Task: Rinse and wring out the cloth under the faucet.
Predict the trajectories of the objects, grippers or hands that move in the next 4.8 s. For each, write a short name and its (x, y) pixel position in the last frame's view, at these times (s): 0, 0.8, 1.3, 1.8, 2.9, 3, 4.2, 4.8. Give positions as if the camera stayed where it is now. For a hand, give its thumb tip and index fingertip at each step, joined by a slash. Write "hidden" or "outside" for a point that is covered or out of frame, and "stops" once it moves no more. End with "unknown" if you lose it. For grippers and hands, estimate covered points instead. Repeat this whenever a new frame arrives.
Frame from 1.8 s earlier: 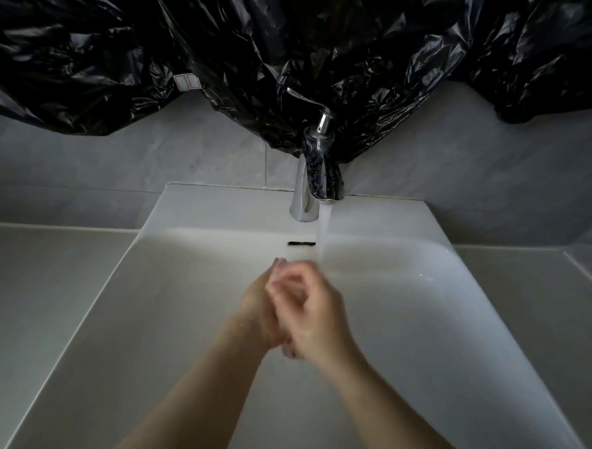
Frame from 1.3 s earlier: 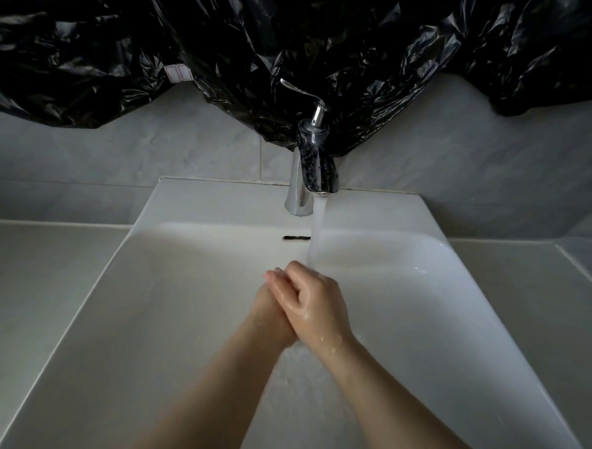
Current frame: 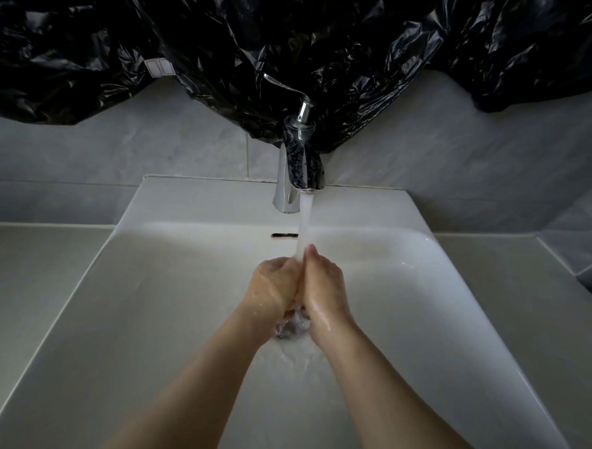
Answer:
pink dotted cloth: (294, 305) (286, 288) (285, 293) (294, 299) (291, 265) (293, 267) (268, 283) (262, 277)
chrome faucet lever: (286, 87) (286, 87) (286, 87) (286, 87) (285, 93) (290, 99) (275, 118) (275, 118)
left hand: (323, 264)/(313, 283) (291, 267)/(288, 245) (284, 246)/(304, 265) (290, 248)/(308, 271) (265, 153)/(282, 88) (253, 161)/(268, 102) (280, 306)/(296, 279) (277, 310)/(279, 294)
right hand: (312, 243)/(294, 269) (297, 248)/(298, 242) (285, 248)/(287, 264) (302, 245)/(298, 266) (299, 242)/(293, 236) (304, 243)/(297, 241) (305, 301)/(279, 242) (308, 301)/(268, 240)

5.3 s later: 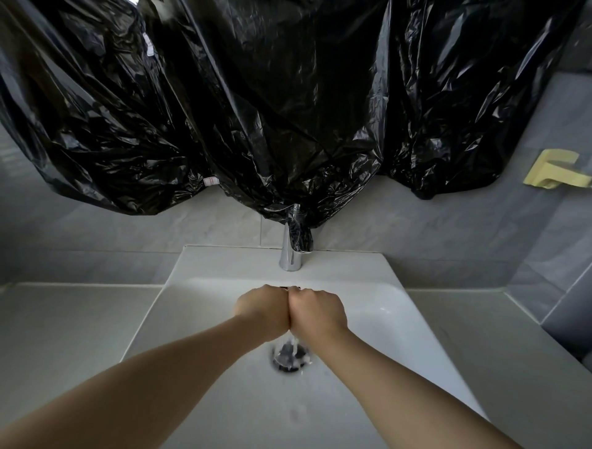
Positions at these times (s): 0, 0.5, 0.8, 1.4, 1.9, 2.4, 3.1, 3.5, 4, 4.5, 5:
pink dotted cloth: (277, 309) (280, 308) (282, 307) (283, 302) (284, 298) (286, 312) (289, 333) (272, 325) (311, 318) (328, 313) (319, 302)
left hand: (275, 307)/(281, 309) (280, 303)/(281, 296) (293, 341)/(278, 329) (278, 310)/(287, 296) (281, 315)/(279, 310) (279, 314)/(281, 314) (280, 342)/(277, 315) (268, 332)/(270, 315) (303, 318)/(295, 299) (261, 286)/(262, 287) (264, 240)/(264, 257)
right hand: (303, 305)/(295, 292) (287, 328)/(289, 314) (301, 301)/(282, 284) (301, 317)/(297, 317) (300, 329)/(290, 286) (303, 322)/(297, 309) (284, 325)/(285, 314) (291, 321)/(291, 314) (318, 290)/(318, 277) (359, 310)/(361, 303) (374, 278)/(368, 267)

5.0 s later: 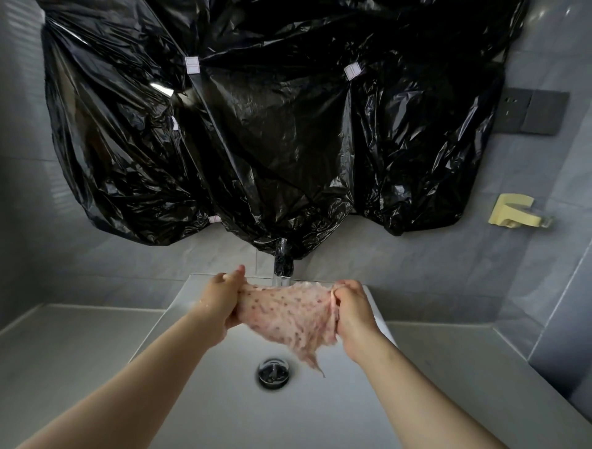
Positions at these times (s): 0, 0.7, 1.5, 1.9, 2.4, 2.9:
pink dotted cloth: (290, 317) (289, 338) (288, 324) (305, 353) (319, 350) (332, 300)
left hand: (247, 264)/(249, 279) (259, 296)/(245, 285) (253, 299)/(247, 301) (299, 302)/(303, 311) (298, 331)/(295, 323) (322, 291)/(319, 274)
right hand: (336, 298)/(331, 288) (330, 294)/(331, 308) (329, 302)/(342, 302) (324, 280)/(305, 300) (333, 340)/(325, 338) (337, 298)/(340, 284)

